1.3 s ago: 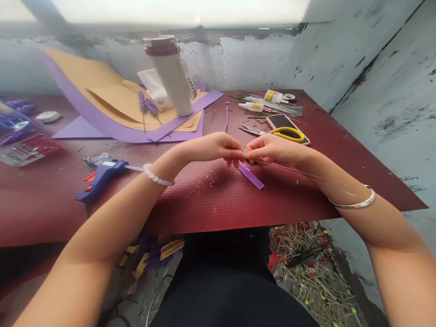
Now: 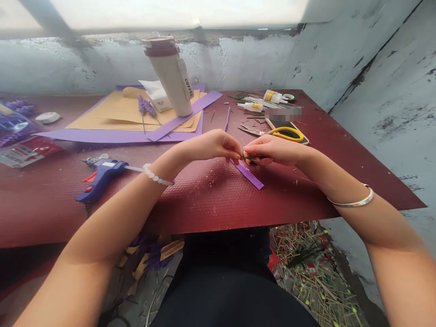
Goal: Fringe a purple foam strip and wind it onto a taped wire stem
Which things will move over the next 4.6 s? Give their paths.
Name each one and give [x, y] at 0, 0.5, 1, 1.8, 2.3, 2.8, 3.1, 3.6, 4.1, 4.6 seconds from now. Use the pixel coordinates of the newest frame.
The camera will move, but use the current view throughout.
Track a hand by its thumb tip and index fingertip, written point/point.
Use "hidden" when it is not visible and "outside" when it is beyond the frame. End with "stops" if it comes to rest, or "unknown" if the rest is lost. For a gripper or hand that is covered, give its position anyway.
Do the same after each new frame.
thin wire stem: [290, 169] [290, 170] [290, 170] [273, 168] [271, 167] [275, 170] [276, 169] [277, 173] stops
dark green floral tape roll: [253, 160] [254, 162] [251, 161] [255, 161] [257, 162] [268, 166] [267, 165] [262, 166] [264, 168] [261, 158]
left hand: [240, 159]/[242, 163] [237, 162]/[240, 165] [238, 159]/[239, 159] [223, 152]/[223, 159] [219, 155]/[227, 160] [230, 156]/[236, 160] [225, 155]/[232, 158] [228, 163]/[232, 166] [232, 160]/[234, 164] [233, 161]/[228, 172]
right hand: [240, 153]/[249, 163] [239, 161]/[249, 168] [240, 156]/[251, 162] [237, 152]/[239, 157] [240, 158]/[244, 166] [247, 163]/[252, 175] [246, 164]/[254, 172] [243, 167]/[248, 174] [243, 165]/[249, 172] [243, 162]/[243, 163]

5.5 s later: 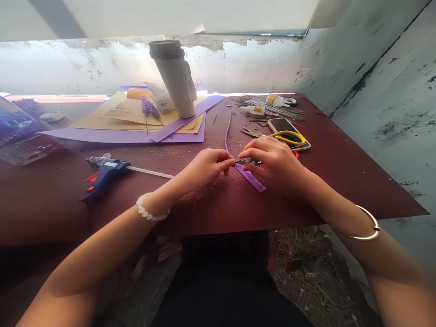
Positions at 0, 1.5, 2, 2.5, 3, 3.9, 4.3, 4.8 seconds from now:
right hand: [240, 164]/[238, 161] [236, 159]/[243, 162] [233, 163]/[243, 167] [232, 160]/[241, 165] [234, 163]/[246, 168] [236, 162]/[243, 168] [234, 162]/[247, 171] [239, 162]/[248, 168]

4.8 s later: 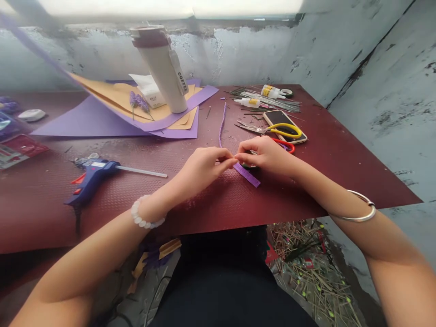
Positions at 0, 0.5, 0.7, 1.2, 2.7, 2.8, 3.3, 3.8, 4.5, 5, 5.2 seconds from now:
dark green floral tape roll: [250, 163] [250, 165] [251, 165] [250, 164] [253, 168] [255, 170] stops
right hand: [233, 158]/[242, 163] [233, 158]/[243, 165] [233, 160]/[245, 167] [234, 160]/[246, 166] [233, 165]/[247, 173] [233, 165]/[247, 171] [232, 164]/[249, 175] [233, 164]/[248, 174] [233, 165]/[246, 175] [233, 169]/[249, 175] [235, 169]/[248, 174]

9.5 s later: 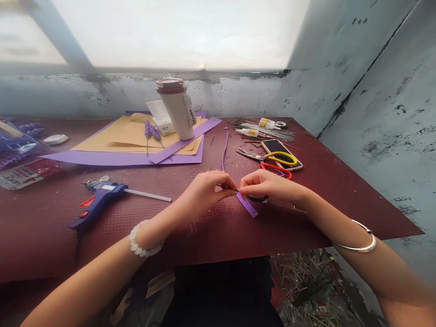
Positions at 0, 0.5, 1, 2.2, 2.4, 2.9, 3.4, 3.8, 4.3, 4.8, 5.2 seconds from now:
thin wire stem: [266, 199] [265, 198] [265, 198] [266, 200] [264, 197] [262, 198] [257, 200] [254, 197] [249, 193] [245, 193] [245, 195]
left hand: [234, 191]/[236, 193] [235, 189]/[236, 194] [232, 191]/[236, 191] [237, 189]/[241, 184] [241, 189]/[241, 186] [235, 185]/[237, 181] [231, 188]/[234, 188] [229, 186]/[235, 183] [227, 185]/[227, 191] [233, 186]/[231, 191] [234, 185]/[234, 192]
right hand: [235, 194]/[245, 200] [235, 187]/[242, 201] [238, 195]/[247, 202] [241, 192]/[251, 197] [242, 192]/[253, 196] [236, 192]/[246, 194] [239, 199]/[243, 202] [240, 191]/[244, 195] [237, 188]/[240, 191] [237, 192]/[244, 195] [239, 197]/[251, 199]

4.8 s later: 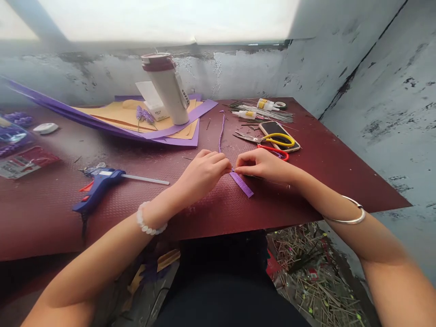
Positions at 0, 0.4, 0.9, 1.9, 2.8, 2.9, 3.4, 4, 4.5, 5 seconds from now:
left hand: [229, 167]/[227, 173] [229, 165]/[230, 172] [228, 168]/[224, 176] [233, 167]/[228, 172] [238, 174]/[235, 176] [238, 174]/[235, 177] [233, 169]/[229, 172] [229, 171]/[225, 175] [232, 170]/[227, 175] [234, 169]/[228, 173]
right hand: [232, 172]/[240, 175] [234, 176]/[246, 179] [234, 174]/[239, 177] [230, 174]/[244, 177] [237, 179]/[248, 183] [238, 182]/[247, 184] [235, 174]/[242, 176] [232, 175]/[236, 177] [233, 176]/[238, 178] [231, 176]/[241, 177]

